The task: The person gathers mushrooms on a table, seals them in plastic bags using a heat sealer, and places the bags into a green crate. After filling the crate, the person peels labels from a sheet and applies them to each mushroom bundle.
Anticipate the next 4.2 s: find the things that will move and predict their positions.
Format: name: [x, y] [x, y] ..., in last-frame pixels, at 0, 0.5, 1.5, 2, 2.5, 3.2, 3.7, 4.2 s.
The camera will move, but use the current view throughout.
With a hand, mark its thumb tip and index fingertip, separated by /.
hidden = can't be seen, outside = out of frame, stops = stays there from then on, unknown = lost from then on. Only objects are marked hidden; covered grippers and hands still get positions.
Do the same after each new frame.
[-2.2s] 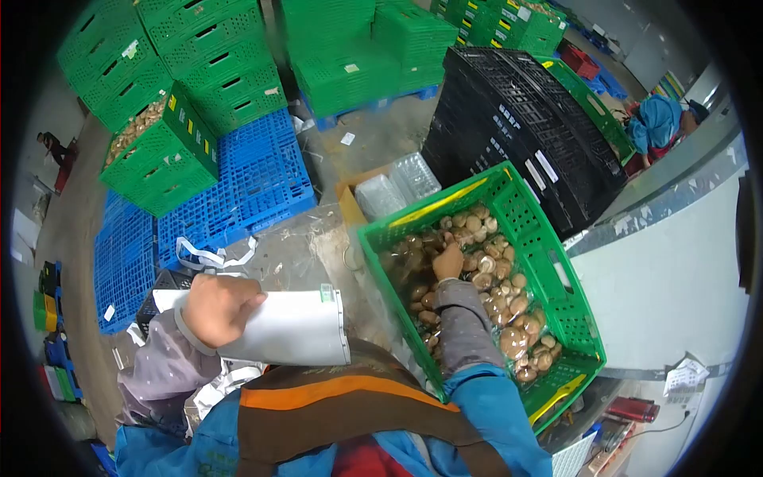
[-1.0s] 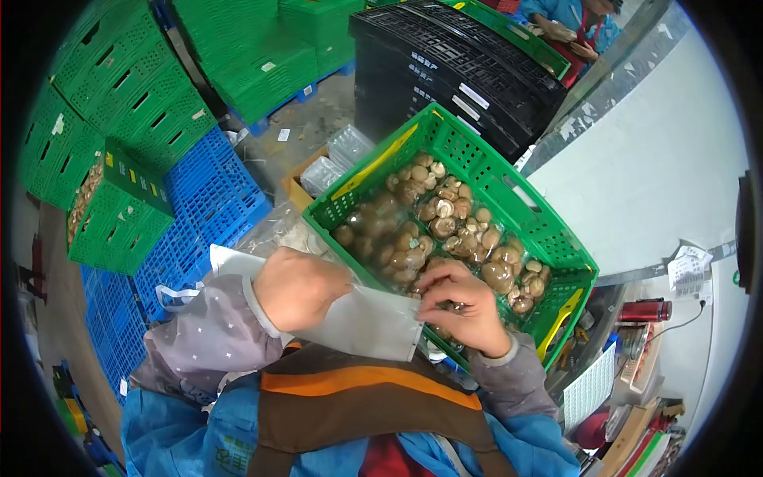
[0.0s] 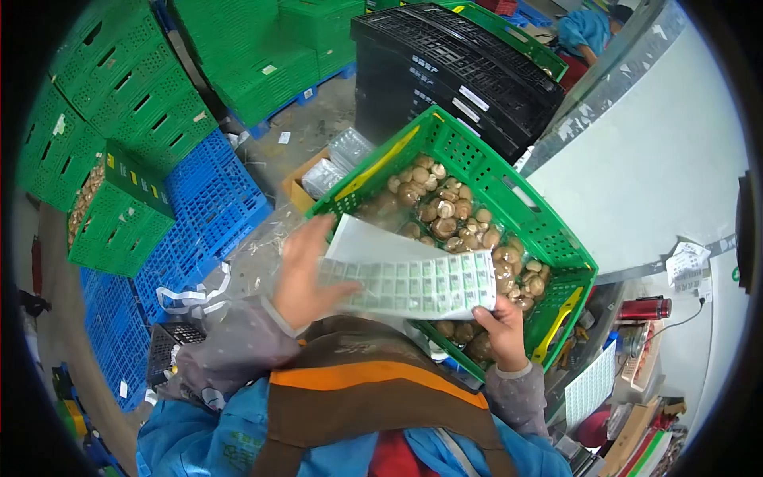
white label sheets with green stickers: [411, 280] [397, 313] [377, 308] [323, 318] [309, 318] [319, 307] [334, 306] [310, 307]
left hand: [355, 290]/[355, 244] [326, 331]/[330, 303] [328, 316]/[329, 302] [338, 325]/[344, 299] [331, 311]/[334, 313] [301, 308]/[318, 311] [237, 299]/[249, 302] [185, 277]/[199, 292]
right hand: [474, 312]/[470, 295] [464, 351]/[470, 321] [456, 323]/[465, 284] [352, 308]/[338, 304] [329, 309]/[315, 305] [352, 327]/[332, 323] [438, 323]/[481, 259] [511, 316]/[522, 289]

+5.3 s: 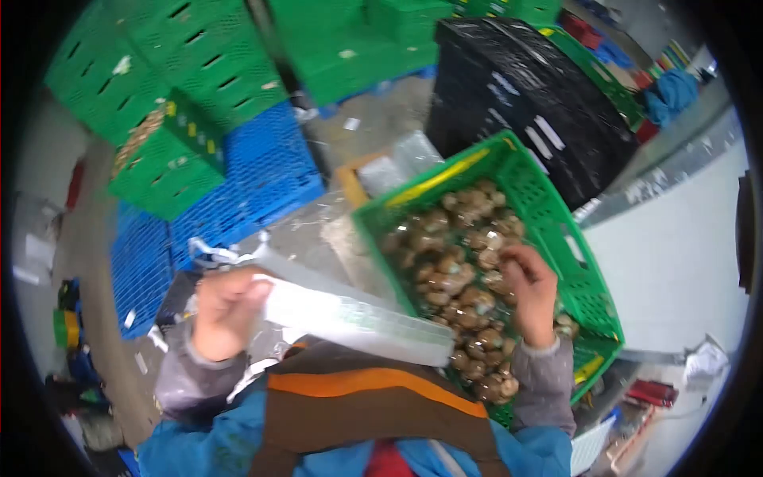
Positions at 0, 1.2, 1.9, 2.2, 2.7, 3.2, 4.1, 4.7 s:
white label sheets with green stickers: [352, 317] [340, 314] [338, 311] [346, 304] [344, 303] [404, 323] [631, 413] [594, 408]
left hand: [262, 285]/[273, 294] [254, 300]/[264, 313] [271, 289]/[285, 298] [259, 280]/[270, 297] [245, 286]/[254, 307] [333, 209]/[335, 222] [626, 415]/[628, 411] [622, 400]/[632, 377]
right hand: [499, 269]/[504, 250] [534, 253]/[542, 237] [386, 326]/[378, 302] [420, 269]/[420, 264] [494, 196]/[497, 193] [487, 373]/[487, 312] outside outside

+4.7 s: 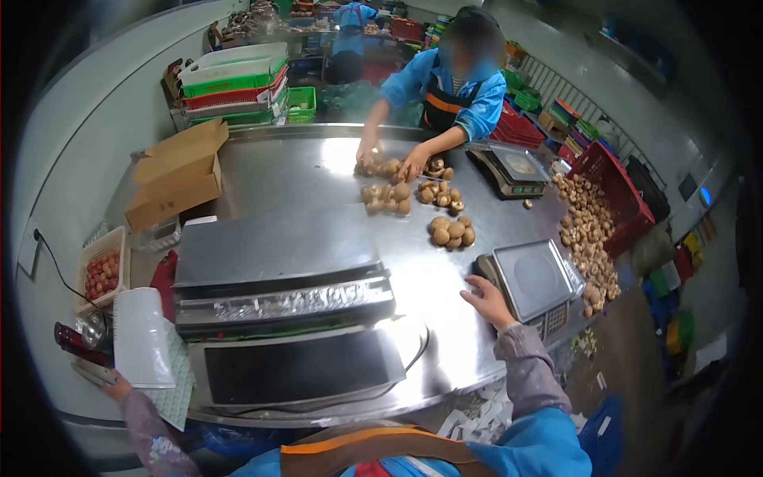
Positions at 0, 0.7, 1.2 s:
clear tray of brown mushrooms: [452, 231] [446, 282] [470, 345]
left hand: [112, 368]/[103, 383] [351, 305]/[343, 298] [459, 371]/[442, 331]
right hand: [461, 295]/[467, 281] [447, 276]/[451, 275] [488, 338]/[497, 324]

